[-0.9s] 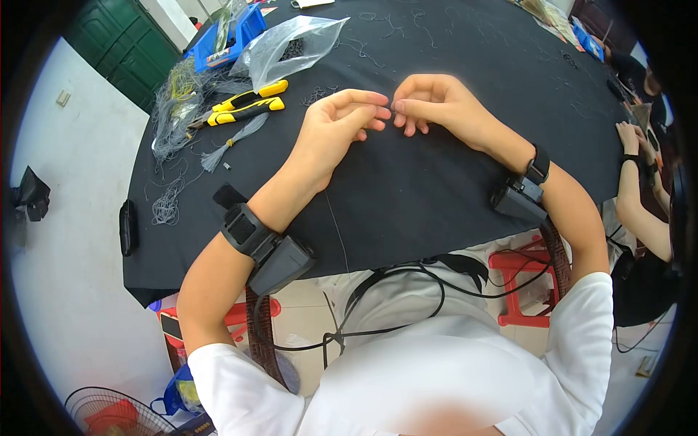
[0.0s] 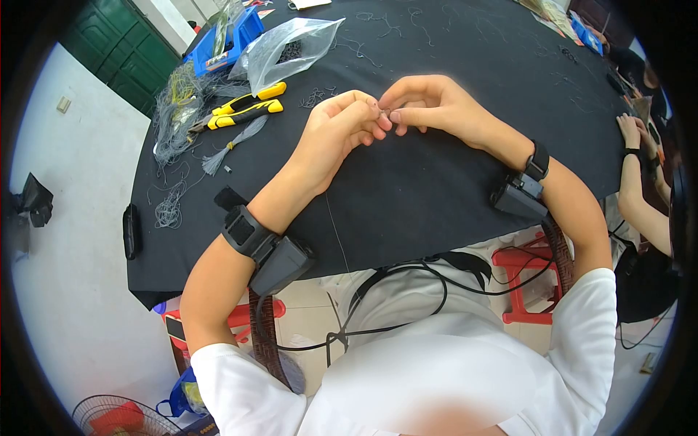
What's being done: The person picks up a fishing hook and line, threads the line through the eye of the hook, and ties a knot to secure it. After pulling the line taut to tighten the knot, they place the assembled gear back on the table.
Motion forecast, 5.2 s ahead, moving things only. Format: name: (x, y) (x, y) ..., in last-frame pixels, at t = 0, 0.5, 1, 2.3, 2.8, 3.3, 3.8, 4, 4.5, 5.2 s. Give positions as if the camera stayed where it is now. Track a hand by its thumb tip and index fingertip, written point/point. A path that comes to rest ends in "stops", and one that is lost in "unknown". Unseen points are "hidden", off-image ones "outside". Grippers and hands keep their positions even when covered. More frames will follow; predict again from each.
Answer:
small dark fishing hook: (385, 113) (390, 118) (390, 126) hidden (391, 122) (391, 121) (394, 123) (396, 124) (394, 116) (393, 123)
left hand: (374, 105)/(382, 112) (386, 120)/(384, 121) (386, 133)/(382, 122) unknown
right hand: (395, 115)/(383, 111) (399, 113)/(391, 113) (396, 118)/(389, 118) (543, 379)/(532, 393) (553, 419)/(547, 430) outside (419, 93)/(405, 81) (404, 113)/(388, 107) (402, 117)/(399, 117) (401, 121)/(400, 120)

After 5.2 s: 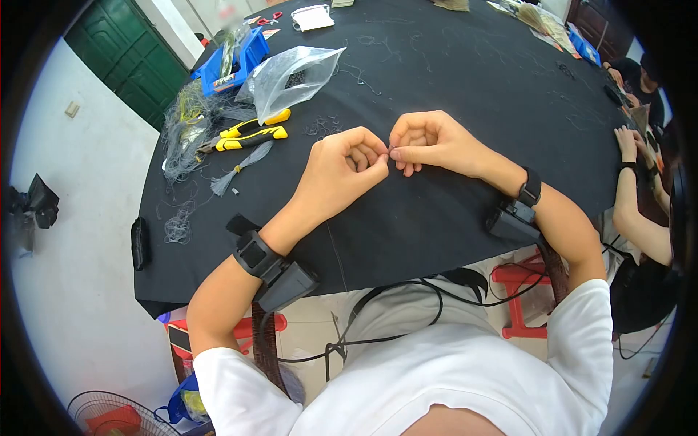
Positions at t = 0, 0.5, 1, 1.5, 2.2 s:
small dark fishing hook: (389, 155) (391, 150) (392, 149) (395, 146) (392, 136)
thin gray fishing line: (332, 240) (349, 231) (342, 227) stops
left hand: (382, 160)/(380, 158) (383, 151)/(383, 148) (375, 135)/(387, 139) (386, 153)/(388, 154) (382, 143)/(382, 143)
right hand: (396, 154)/(395, 152) (397, 154)/(397, 153) (398, 151)/(398, 150) (399, 153)/(399, 152) (400, 136)/(398, 142)

